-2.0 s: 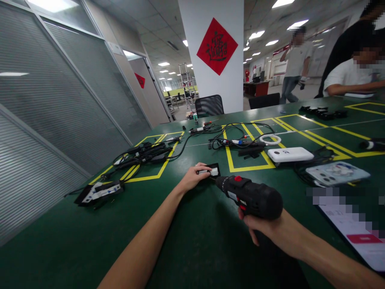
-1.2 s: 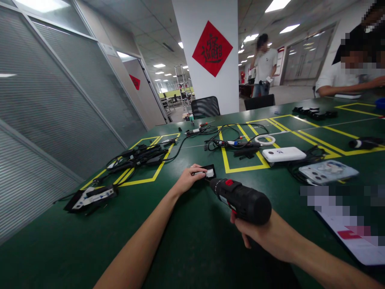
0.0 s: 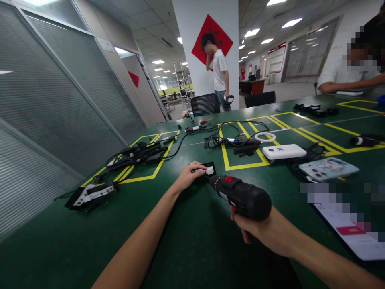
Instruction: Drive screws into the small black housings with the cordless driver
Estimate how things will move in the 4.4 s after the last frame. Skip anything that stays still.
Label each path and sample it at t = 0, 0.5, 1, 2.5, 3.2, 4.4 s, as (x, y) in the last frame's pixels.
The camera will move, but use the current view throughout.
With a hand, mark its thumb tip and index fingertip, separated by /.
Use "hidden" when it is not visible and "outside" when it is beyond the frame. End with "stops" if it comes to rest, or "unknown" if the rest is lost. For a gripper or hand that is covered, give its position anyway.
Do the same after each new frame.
black and red cordless driver: (243, 197) (243, 197) (244, 197) (230, 223) (224, 224) (224, 224)
left hand: (205, 172)/(207, 169) (205, 172)/(208, 169) (205, 172)/(208, 169) (206, 180)/(204, 164) (211, 180)/(210, 167) (206, 180)/(202, 171)
right hand: (234, 219)/(231, 218) (235, 219)/(233, 219) (234, 218)/(232, 216) (250, 241)/(230, 196) (228, 200)/(235, 174) (216, 170)/(216, 164)

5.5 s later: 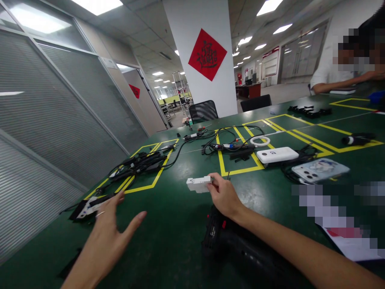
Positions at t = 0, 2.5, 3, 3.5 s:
small black housing: (72, 264) hidden hidden (97, 245)
white plastic insert: (199, 184) hidden hidden (93, 240)
right hand: (210, 186)/(207, 180) (204, 197)/(198, 188) (209, 192)/(197, 179) (205, 197)/(197, 175)

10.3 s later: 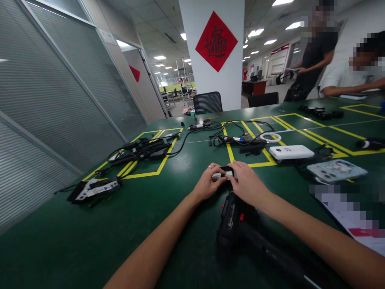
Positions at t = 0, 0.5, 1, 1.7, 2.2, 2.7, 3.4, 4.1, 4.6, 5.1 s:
black and red cordless driver: (233, 221) (234, 216) (296, 175) (298, 191) (294, 195) (287, 199) (277, 204) stops
left hand: (227, 178)/(227, 175) (227, 179)/(227, 174) (227, 178)/(227, 174) (226, 176)/(227, 173) (226, 176)/(227, 172) (225, 176)/(226, 164) stops
right hand: (232, 175)/(229, 167) (250, 240)/(236, 195) (275, 187)/(275, 202) (278, 211)/(273, 217) (272, 218)/(273, 220) unknown

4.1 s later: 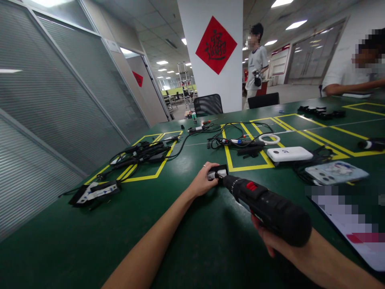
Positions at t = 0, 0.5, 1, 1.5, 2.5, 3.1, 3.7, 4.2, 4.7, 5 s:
right hand: (259, 231)/(254, 217) (258, 229)/(256, 226) (258, 230)/(255, 224) (259, 229)/(256, 226) (259, 228)/(254, 204) unknown

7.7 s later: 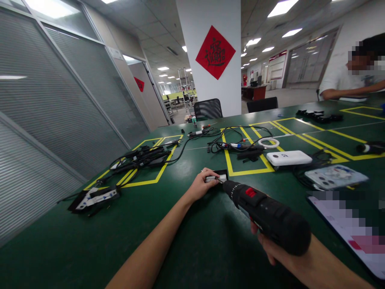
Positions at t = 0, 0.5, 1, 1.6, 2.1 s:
right hand: (263, 234)/(252, 199) (260, 237)/(251, 201) (260, 229)/(251, 205) (261, 233)/(253, 202) (259, 233)/(252, 217)

